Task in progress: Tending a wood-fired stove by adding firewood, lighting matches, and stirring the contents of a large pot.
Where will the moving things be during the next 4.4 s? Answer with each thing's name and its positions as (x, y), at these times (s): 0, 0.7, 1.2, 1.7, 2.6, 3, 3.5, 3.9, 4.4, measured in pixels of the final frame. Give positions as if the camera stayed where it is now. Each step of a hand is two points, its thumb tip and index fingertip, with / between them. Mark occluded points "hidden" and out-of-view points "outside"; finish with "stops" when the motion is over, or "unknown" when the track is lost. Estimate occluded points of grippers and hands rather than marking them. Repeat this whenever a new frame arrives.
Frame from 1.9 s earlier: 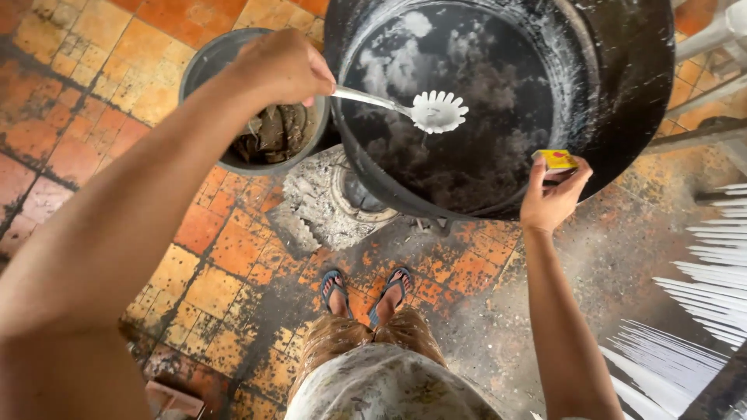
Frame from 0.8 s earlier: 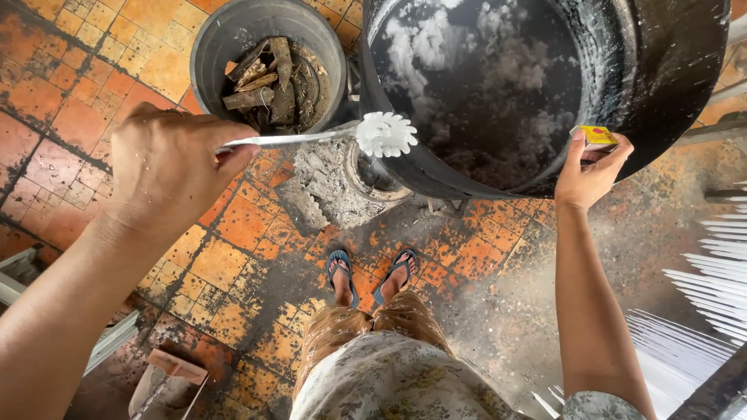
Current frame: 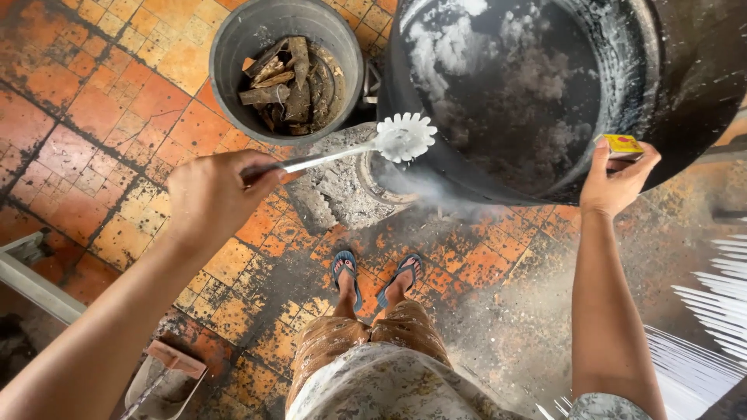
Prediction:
metal pasta spoon: (350, 152) (405, 123) (471, 150) outside outside outside outside outside outside
yellow matchbox: (620, 146) (626, 149) (628, 150) (292, 341) outside outside outside outside outside
left hand: (276, 170)/(269, 164) (333, 174)/(327, 173) (408, 202)/(430, 164) outside outside outside outside outside outside
right hand: (605, 143)/(633, 147) (607, 156)/(646, 146) (612, 161)/(648, 142) (289, 352)/(289, 330) unknown

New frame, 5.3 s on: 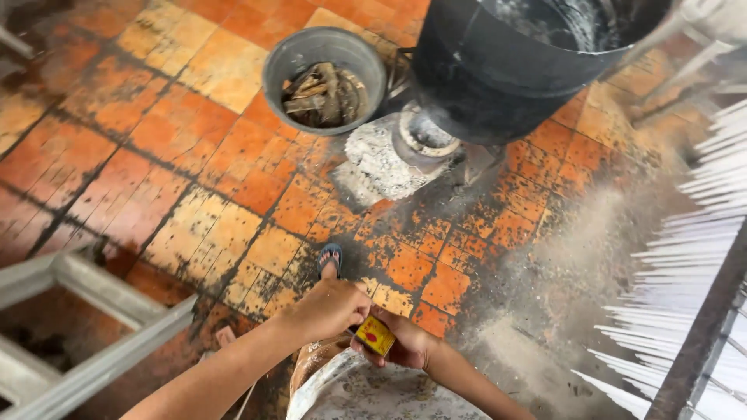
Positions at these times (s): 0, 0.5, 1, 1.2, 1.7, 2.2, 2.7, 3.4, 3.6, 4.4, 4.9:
yellow matchbox: (375, 336) (369, 130) (425, 102) (440, 95) (446, 114) (448, 139) (452, 168) (451, 135) (451, 125) (453, 105) (422, 126)
wooden matchstick: hidden hidden (415, 84) (441, 66) (430, 93) (423, 109) hidden hidden hidden hidden hidden
left hand: (361, 322)/(352, 327) (359, 110)/(355, 111) (404, 86)/(406, 84) (438, 68)/(441, 68) (451, 73)/(453, 72) (422, 106)/(421, 106) (368, 149)/(365, 153) (450, 136)/(457, 122) (453, 134)/(457, 119) (430, 100)/(428, 98) (426, 89)/(431, 86)
right hand: (369, 301)/(353, 325) (383, 102)/(354, 121) (438, 85)/(427, 102) (447, 85)/(437, 95) (450, 108)/(441, 109) (449, 134)/(446, 135) (454, 164)/(449, 166) (457, 130)/(446, 140) (456, 128)/(446, 134) (446, 93)/(446, 100) (426, 122)/(421, 124)

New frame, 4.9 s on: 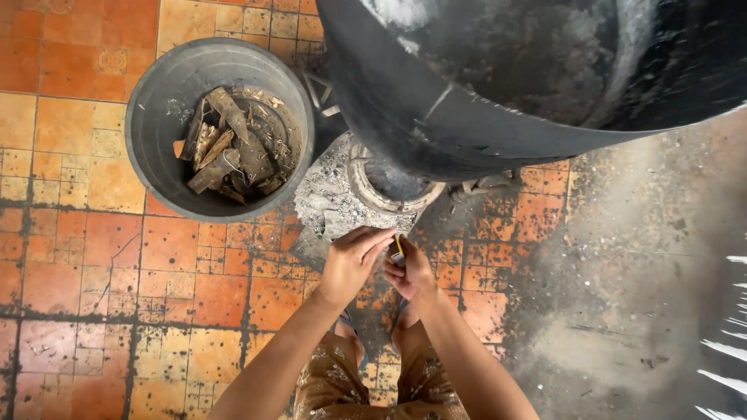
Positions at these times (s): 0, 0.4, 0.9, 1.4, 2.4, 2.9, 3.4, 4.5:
yellow matchbox: (397, 250) (406, 233) (410, 231) (441, 273) (404, 326) outside (423, 310) (428, 259)
wooden matchstick: (393, 236) (383, 201) (380, 189) hidden hidden hidden hidden hidden
wooden matchstick: hidden hidden hidden hidden hidden hidden (393, 318) (387, 192)
left hand: (387, 240)/(396, 233) (373, 204)/(376, 202) (379, 185)/(379, 182) (336, 268)/(335, 261) (416, 380)/(405, 333) (374, 413)/(366, 408) (377, 337)/(384, 330) (381, 194)/(379, 193)
right hand: (401, 234)/(394, 252) (408, 224)/(405, 235) (413, 222)/(410, 232) (442, 265)/(437, 273) (416, 314)/(396, 332) (381, 389)/(361, 412) (433, 282)/(427, 277) (432, 245)/(428, 256)

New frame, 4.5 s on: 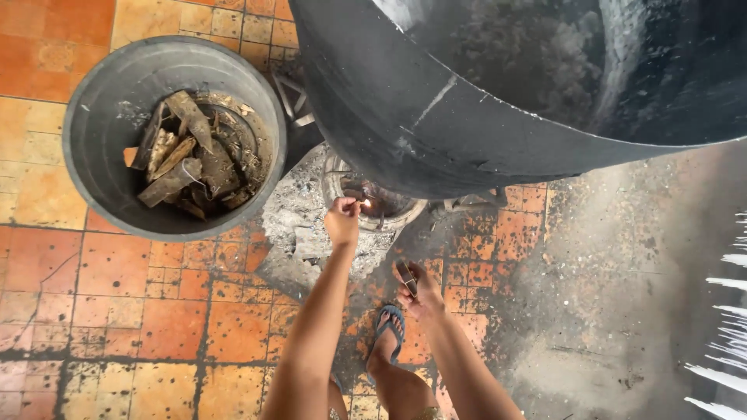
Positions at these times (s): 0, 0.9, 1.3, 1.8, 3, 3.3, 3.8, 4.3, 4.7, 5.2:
yellow matchbox: (407, 278) outside outside outside outside outside (295, 332) (343, 296) (362, 262) (338, 248)
left hand: (356, 205)/(353, 204) (304, 412)/(301, 400) outside outside outside outside (281, 343)/(277, 330) (333, 297)/(332, 290) (341, 243)/(341, 241) (336, 252)/(329, 251)
right hand: (412, 262)/(408, 274) (350, 418)/(354, 393) outside outside outside outside/(416, 409) (375, 374)/(385, 353) (347, 292)/(354, 288) (364, 261)/(371, 261) (344, 261)/(349, 254)

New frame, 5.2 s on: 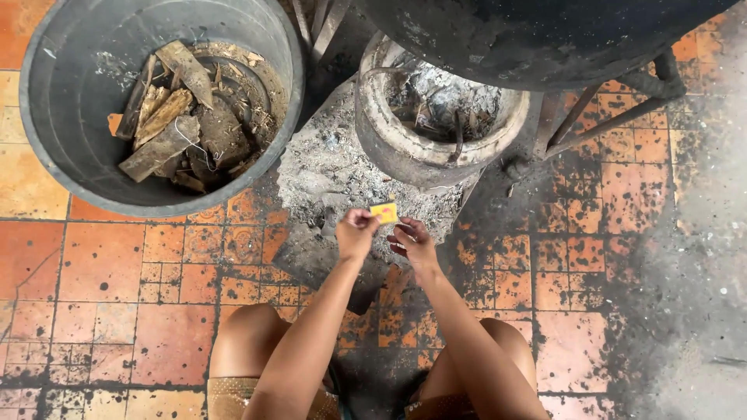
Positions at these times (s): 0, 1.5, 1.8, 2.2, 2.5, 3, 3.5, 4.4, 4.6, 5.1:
yellow matchbox: (384, 213) (369, 185) (356, 191) (318, 179) (318, 174) (314, 167) (313, 160) (312, 160) (307, 172) (254, 384)
wooden matchstick: hidden hidden hidden (381, 185) (385, 183) (378, 180) (397, 176) hidden hidden hidden
left hand: (381, 219)/(371, 218) (369, 191)/(362, 197) (352, 198)/(345, 208) (317, 186)/(313, 196) (317, 182)/(314, 191) (312, 175)/(309, 183) (312, 168)/(309, 177) (306, 171)/(296, 173) (301, 181)/(285, 168) (245, 398)/(237, 378)
right hand: (395, 228)/(401, 220) (405, 241)/(406, 236) (403, 228)/(401, 220) (395, 204)/(386, 189) (391, 198)/(389, 193) (384, 192)/(388, 192) (409, 186)/(417, 189) (407, 278)/(414, 285) (417, 283)/(411, 290) (483, 375)/(515, 312)

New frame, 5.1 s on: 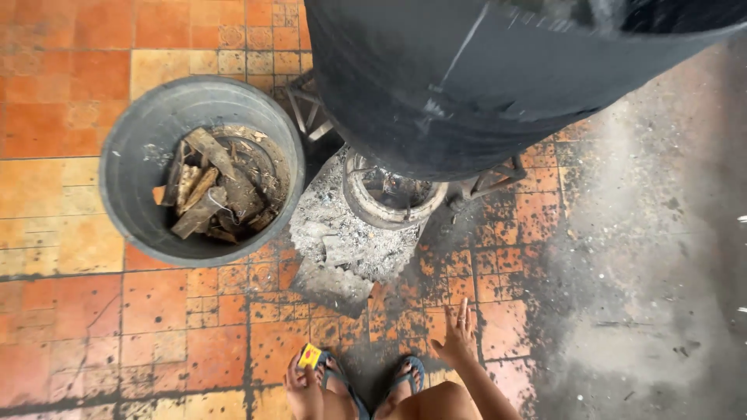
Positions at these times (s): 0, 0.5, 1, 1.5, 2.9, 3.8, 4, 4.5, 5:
yellow matchbox: (309, 357) outside outside (299, 365) outside outside outside outside outside
left hand: (307, 364)/(299, 355) outside outside (285, 381)/(275, 370) outside outside outside outside outside
right hand: (432, 340)/(447, 303) outside outside (531, 346)/(532, 328) (484, 315)/(532, 287) (432, 79)/(460, 14) (430, 79)/(459, 14) (415, 92)/outside (374, 241)/(399, 174)

